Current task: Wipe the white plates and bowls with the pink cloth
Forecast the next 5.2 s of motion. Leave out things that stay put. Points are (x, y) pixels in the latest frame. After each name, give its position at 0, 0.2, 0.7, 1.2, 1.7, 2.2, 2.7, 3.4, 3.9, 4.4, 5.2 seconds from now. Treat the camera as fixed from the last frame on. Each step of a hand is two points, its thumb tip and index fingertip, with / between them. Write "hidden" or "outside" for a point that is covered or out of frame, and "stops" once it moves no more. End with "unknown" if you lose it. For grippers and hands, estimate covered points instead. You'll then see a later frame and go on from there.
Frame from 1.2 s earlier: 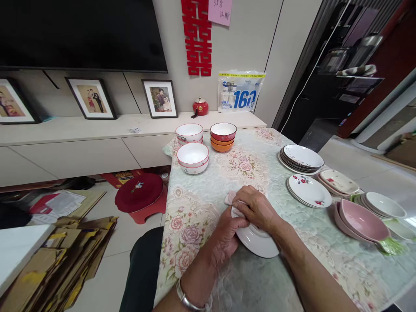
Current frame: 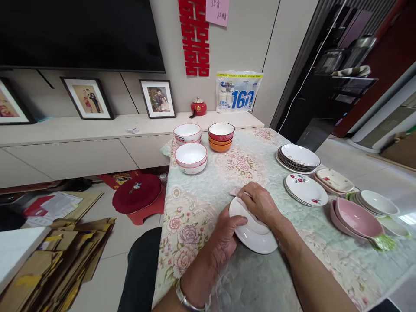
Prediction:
white plate with brown flowers: (254, 226) (254, 225) (251, 217) (252, 225) (252, 222) (251, 220) (253, 223) (254, 224) (254, 222) (253, 225) (251, 220)
pink cloth: (239, 196) (246, 197) (243, 196) (232, 201) (245, 196) (239, 199) (243, 196) (240, 198) (244, 196) (235, 198) (239, 197)
left hand: (248, 222)/(247, 203) (249, 222)/(247, 201) (246, 213)/(244, 196) (250, 222)/(246, 200) (246, 217)/(243, 200) (249, 219)/(245, 198) (249, 221)/(248, 201) (253, 226)/(248, 200) (250, 220)/(244, 202) stops
right hand: (242, 192)/(242, 198) (245, 190)/(246, 196) (245, 190)/(243, 193) (235, 199)/(234, 204) (247, 189)/(249, 194) (240, 194)/(239, 199) (245, 190)/(246, 196) (243, 191)/(242, 196) (245, 190)/(245, 195) (239, 195)/(238, 199) (241, 193)/(241, 197)

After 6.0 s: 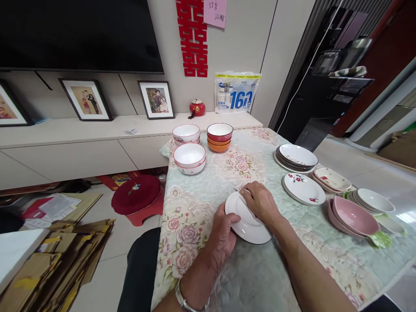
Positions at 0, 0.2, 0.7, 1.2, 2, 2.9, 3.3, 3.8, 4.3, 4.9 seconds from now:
white plate with brown flowers: (249, 218) (247, 218) (249, 218) (251, 219) (244, 211) (234, 206) (234, 204) (236, 205) stops
pink cloth: (242, 195) (238, 195) (238, 193) (226, 195) (238, 184) (229, 193) (235, 194) (250, 215) (249, 214) (246, 218)
left hand: (240, 218)/(239, 201) (235, 210)/(236, 202) (232, 198)/(244, 196) (231, 198)/(241, 195) (226, 198)/(234, 192) (219, 196)/(228, 190) (219, 197)/(226, 190) (220, 196)/(223, 190) (222, 199)/(224, 194) (228, 200)/(228, 195)
right hand: (244, 190)/(243, 193) (241, 192)/(239, 195) (241, 189)/(241, 193) (229, 195)/(227, 198) (240, 189)/(239, 185) (231, 201)/(228, 200) (239, 197)/(240, 202) (243, 200)/(244, 205) (246, 192)/(246, 194) (245, 192)/(245, 194)

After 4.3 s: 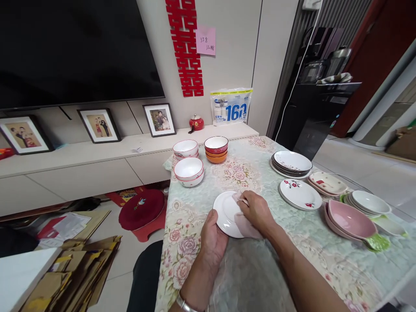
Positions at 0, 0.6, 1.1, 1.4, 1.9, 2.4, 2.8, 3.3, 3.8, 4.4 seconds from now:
white plate with brown flowers: (233, 214) (234, 216) (233, 214) (229, 209) (238, 205) (248, 216) (238, 215) (233, 216) (232, 217) (238, 222)
pink cloth: (246, 223) (244, 227) (244, 222) (252, 218) (254, 214) (260, 205) (260, 210) (254, 218) (240, 226) (238, 227)
left hand: (219, 209)/(221, 204) (224, 210)/(224, 205) (224, 210)/(222, 203) (220, 210)/(215, 201) (226, 208)/(225, 199) (230, 216)/(231, 207) (228, 224)/(224, 201) (226, 224)/(219, 200) (227, 231)/(223, 199) (234, 238)/(235, 207)
right hand: (242, 201)/(242, 203) (241, 201)/(241, 203) (242, 196)/(242, 196) (246, 189)/(244, 195) (259, 183)/(258, 193) (273, 184)/(271, 197) (251, 185)/(245, 189) (249, 194)/(247, 191) (228, 217)/(222, 215) (226, 214)/(221, 212)

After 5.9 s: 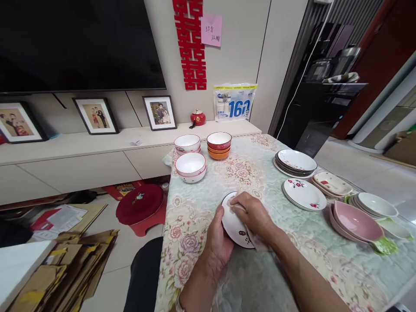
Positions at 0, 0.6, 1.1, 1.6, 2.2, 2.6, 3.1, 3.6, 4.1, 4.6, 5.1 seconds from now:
white plate with brown flowers: (242, 220) (231, 210) (246, 220) (242, 223) (240, 219) (239, 218) (237, 217) (246, 225) (245, 227) (241, 218) (233, 211)
pink cloth: (255, 234) (260, 229) (262, 226) (257, 210) (252, 228) (263, 236) (261, 229) (256, 229) (251, 230) (251, 231) (258, 230)
left hand: (225, 205)/(233, 200) (221, 210)/(214, 198) (237, 220)/(238, 203) (238, 227)/(235, 204) (237, 235)/(233, 201) (235, 229)/(229, 200) (233, 223)/(225, 199) (236, 228)/(232, 206) (240, 232)/(235, 202) (238, 230)/(230, 198) (233, 218)/(221, 196)
right hand: (236, 207)/(231, 204) (245, 198)/(244, 196) (250, 194)/(247, 189) (232, 207)/(224, 206) (230, 209)/(225, 208) (242, 207)/(239, 209) (246, 200)/(243, 201) (240, 198)/(239, 199) (233, 202)/(231, 203) (236, 200)/(234, 200) (247, 198)/(247, 195)

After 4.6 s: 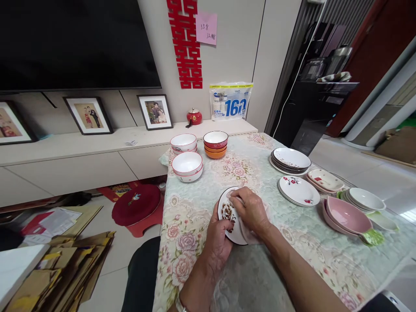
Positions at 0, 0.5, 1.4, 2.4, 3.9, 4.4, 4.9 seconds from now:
white plate with brown flowers: (238, 216) (230, 209) (236, 214) stops
pink cloth: (248, 228) (255, 226) (253, 222) (252, 235) (253, 230) stops
left hand: (235, 227)/(227, 197) (229, 216)/(218, 194) (224, 205)/(224, 198) (219, 204)/(228, 201) (221, 204)/(231, 199) (219, 205)/(226, 199) (221, 205)/(222, 205)
right hand: (233, 198)/(231, 198) (243, 196)/(243, 193) (245, 189)/(244, 185) (224, 215)/(224, 216) (239, 196)/(239, 196) (236, 201)/(237, 203) (223, 212)/(224, 212)

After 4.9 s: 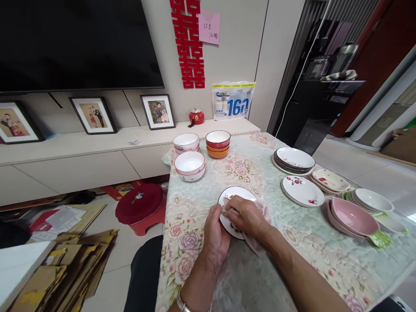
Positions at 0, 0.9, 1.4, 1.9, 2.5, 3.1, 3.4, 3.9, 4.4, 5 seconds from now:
white plate with brown flowers: (238, 213) (232, 207) (236, 209) (233, 206) (235, 209) (225, 199) (224, 198) (227, 197) (231, 189) (258, 172)
left hand: (223, 205)/(225, 204) (215, 202)/(220, 196) (218, 203)/(225, 196) (215, 202)/(222, 195) (220, 204)/(224, 196) (206, 202)/(208, 192) (205, 200)/(207, 190) (205, 198)/(211, 188) (206, 196)/(214, 186) (245, 212)/(245, 204)
right hand: (226, 212)/(226, 212) (244, 198)/(245, 202) (227, 208)/(228, 209) (227, 211)/(230, 213) (245, 194)/(245, 196) (251, 188)/(250, 197) (252, 183)/(246, 191) (240, 199)/(239, 199) (244, 191)/(242, 190) (266, 176)/(273, 180)

